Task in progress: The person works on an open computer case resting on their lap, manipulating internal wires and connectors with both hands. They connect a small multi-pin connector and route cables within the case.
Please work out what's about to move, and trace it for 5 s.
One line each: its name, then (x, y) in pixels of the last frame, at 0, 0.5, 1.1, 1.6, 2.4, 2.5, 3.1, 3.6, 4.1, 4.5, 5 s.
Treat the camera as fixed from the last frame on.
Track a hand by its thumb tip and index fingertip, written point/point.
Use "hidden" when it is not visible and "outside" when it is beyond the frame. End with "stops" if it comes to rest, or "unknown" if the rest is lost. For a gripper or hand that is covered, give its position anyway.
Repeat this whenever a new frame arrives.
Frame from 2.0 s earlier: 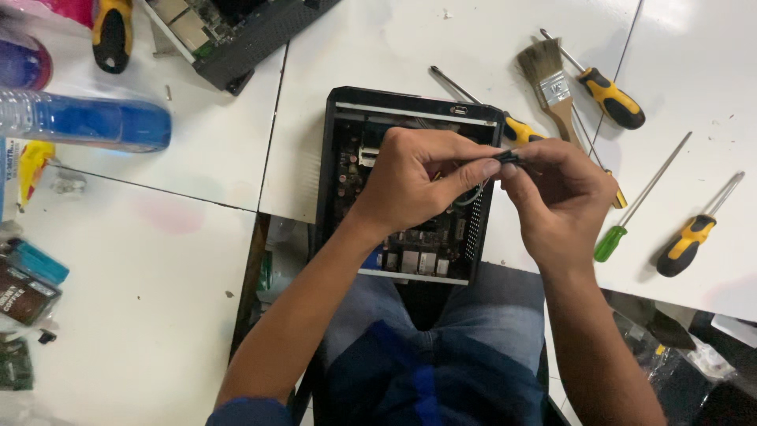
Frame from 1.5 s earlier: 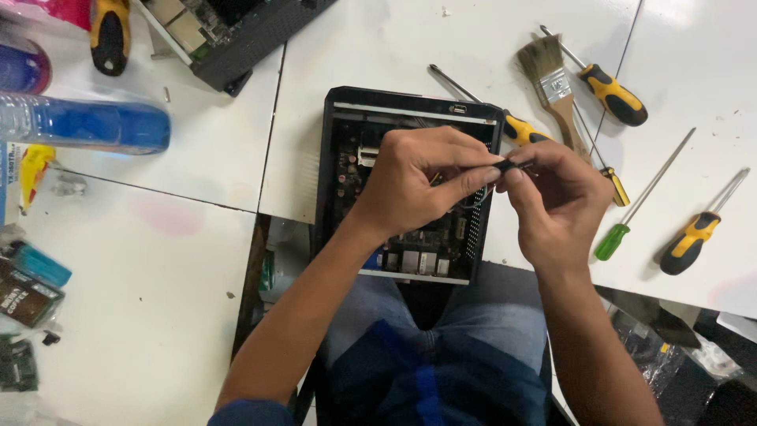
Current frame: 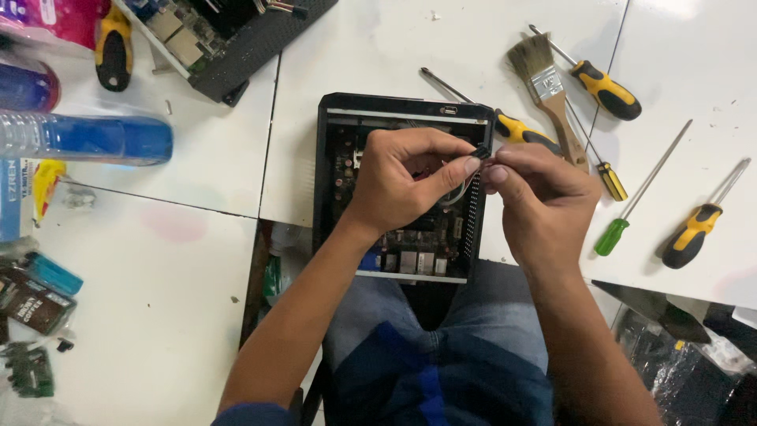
bundle of thin colored wires with black connectors: (479, 164) (478, 161) (478, 163) (480, 168) (483, 165) (480, 167) (483, 176) (479, 178) (455, 183) (463, 176) (470, 173)
left hand: (469, 162)/(475, 152) (469, 159)/(474, 150) (473, 161)/(474, 156) (475, 169)/(476, 163) (480, 179)/(486, 149) (485, 178)/(490, 147) (458, 153)/(481, 105) (488, 133)/(475, 147) (476, 144)/(454, 157) (465, 147)/(473, 154) (476, 155)/(470, 148)
right hand: (492, 169)/(501, 155) (494, 163)/(512, 155) (487, 160)/(501, 148) (488, 169)/(502, 149) (488, 161)/(491, 154) (485, 163)/(487, 158) (501, 158)/(498, 158) (498, 144)/(484, 143) (465, 216)/(466, 202) (460, 224)/(467, 207) (476, 171)/(481, 169)

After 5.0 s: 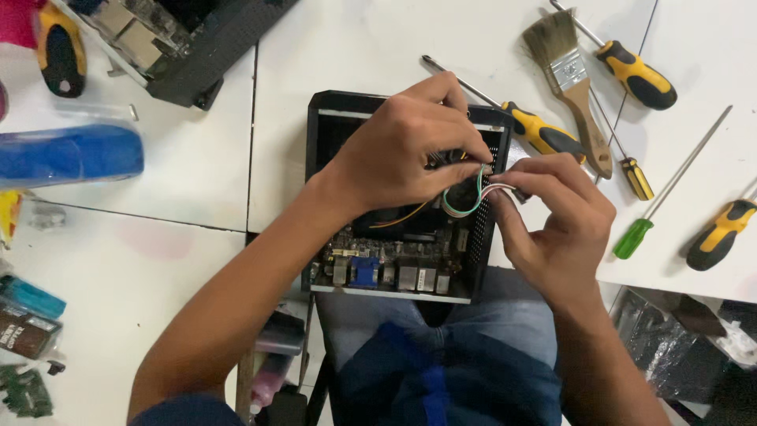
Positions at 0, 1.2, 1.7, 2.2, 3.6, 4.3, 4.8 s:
open black mini computer case: (407, 196) (404, 204) (414, 220) (421, 218) (399, 218) (387, 221) (386, 220)
bundle of thin colored wires with black connectors: (484, 188) (477, 151) (423, 154) (418, 165) (394, 162) stops
left hand: (491, 169)/(485, 161) (366, 117)/(404, 112) (334, 189)/(331, 137) (396, 277)/(380, 165) (353, 195)/(366, 180) (349, 199)/(358, 183) (349, 199)/(358, 183)
right hand: (491, 183)/(497, 181) (486, 129)/(482, 133) (423, 139)/(425, 133) (409, 150)/(407, 150) (390, 133)/(411, 147) (381, 129)/(407, 154) (376, 134)/(401, 147)

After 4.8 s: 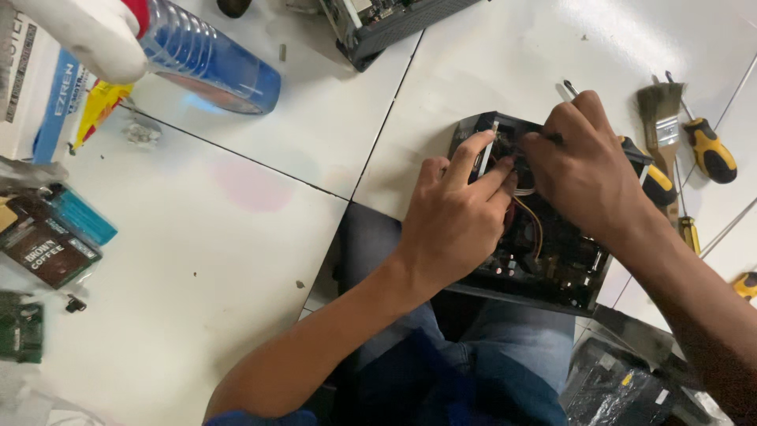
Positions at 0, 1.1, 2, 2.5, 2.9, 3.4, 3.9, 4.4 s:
open black mini computer case: (538, 214) (546, 219) (548, 219) (547, 219) (547, 219) (547, 215) (546, 219) (554, 227)
bundle of thin colored wires with black connectors: (519, 167) (519, 168) (522, 169) (520, 169) (521, 169) (518, 169) (520, 169) (567, 157)
left hand: (505, 188)/(509, 175) (498, 203)/(512, 183) (501, 203)/(514, 178) (502, 200)/(513, 180) (504, 208)/(514, 180) (505, 209)/(513, 181) (498, 205)/(513, 183) (510, 219)/(525, 181)
right hand: (518, 138)/(534, 155) (515, 140)/(525, 143) (523, 138)/(532, 144) (518, 142)/(530, 144) (518, 139)/(531, 147) (510, 136)/(532, 153) (506, 144)/(535, 160) (592, 164)/(601, 147)

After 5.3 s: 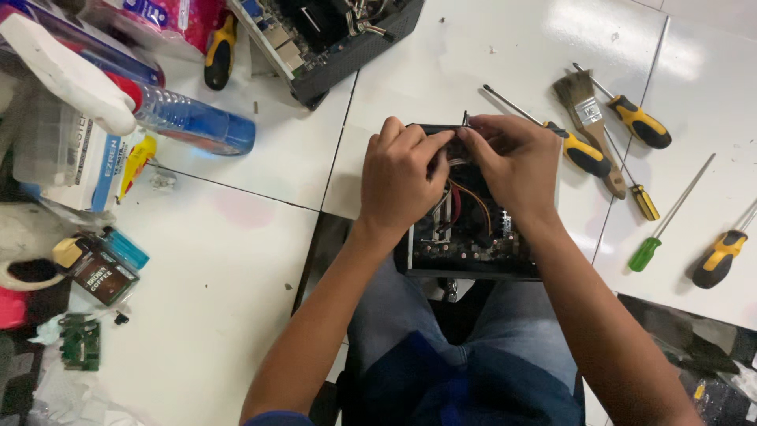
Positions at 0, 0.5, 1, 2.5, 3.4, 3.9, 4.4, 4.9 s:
bundle of thin colored wires with black connectors: (461, 138) (469, 141) (477, 142) (477, 144) (474, 143) (473, 155) (463, 164) (450, 159)
left hand: (441, 151)/(450, 136) (450, 144)/(447, 143) (459, 141)/(461, 144) (472, 130)/(468, 138) (454, 151)/(472, 130) (454, 164)/(456, 159) (446, 164)/(449, 161) (425, 152)/(436, 144)
right hand: (459, 129)/(471, 118) (485, 138)/(487, 137) (490, 139)/(492, 133) (495, 135)/(508, 126) (482, 136)/(484, 129) (480, 152)/(482, 145) (476, 166)/(474, 162) (466, 159)/(459, 149)

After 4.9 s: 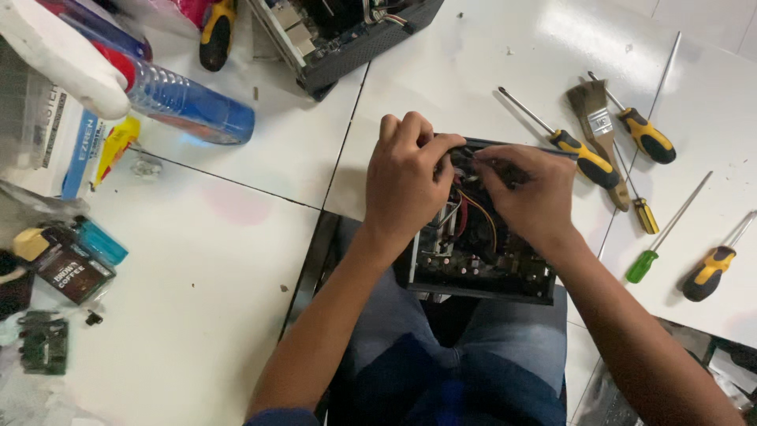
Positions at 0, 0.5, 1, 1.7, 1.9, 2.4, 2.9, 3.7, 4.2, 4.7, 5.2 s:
open black mini computer case: (485, 218) (486, 219) (482, 221) (482, 221) (482, 221) (482, 221) (482, 221) (482, 221) (484, 230) (485, 235) (489, 239)
bundle of thin colored wires with black connectors: (467, 162) (473, 151) (490, 145) (491, 146) (490, 145) (490, 155) (490, 157) (490, 161) (490, 163) (484, 173) (474, 182)
left hand: (442, 154)/(455, 145) (463, 154)/(464, 151) (485, 141)/(480, 132) (484, 144)/(487, 134) (473, 138)/(487, 114) (475, 140)/(477, 147) (494, 146)/(485, 152) (493, 159)/(492, 161) (481, 167)/(471, 167) (467, 181)/(465, 175) (455, 187)/(456, 186)
right hand: (483, 163)/(477, 153) (470, 156)/(479, 127) (502, 140)/(517, 122) (504, 162)/(503, 146) (489, 165)/(499, 136) (499, 158)/(504, 152) (486, 156)/(499, 151) (492, 163)/(493, 152) (503, 160)/(505, 152) (491, 169)/(495, 163) (492, 187)/(481, 178)

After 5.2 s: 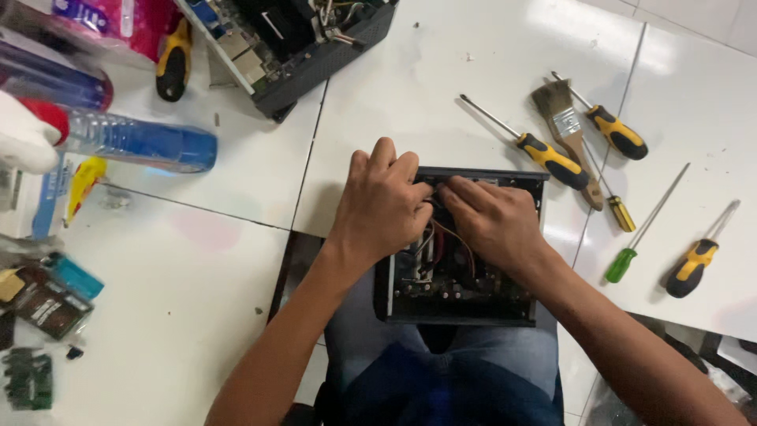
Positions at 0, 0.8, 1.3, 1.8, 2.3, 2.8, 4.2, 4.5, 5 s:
open black mini computer case: (461, 247) (451, 260) (456, 262) (465, 261) (462, 261) (455, 265) (465, 255) stops
bundle of thin colored wires with black connectors: (435, 195) (423, 207) (420, 212) (418, 208) (418, 204) (427, 203) (411, 218) (408, 219) (403, 217)
left hand: (417, 201)/(418, 200) (400, 232)/(412, 212) (404, 231)/(405, 218) (407, 233)/(398, 225) (400, 226)/(388, 229) (402, 220)/(418, 197) (407, 227)/(394, 227) (397, 231)/(391, 226) (390, 237)/(393, 214)
right hand: (453, 198)/(442, 190) (435, 205)/(431, 202) (429, 203)/(433, 214) (425, 206)/(438, 224) (430, 199)/(452, 220) (440, 205)/(461, 222) (412, 204)/(425, 219) (409, 210)/(420, 221) (410, 210)/(418, 219)

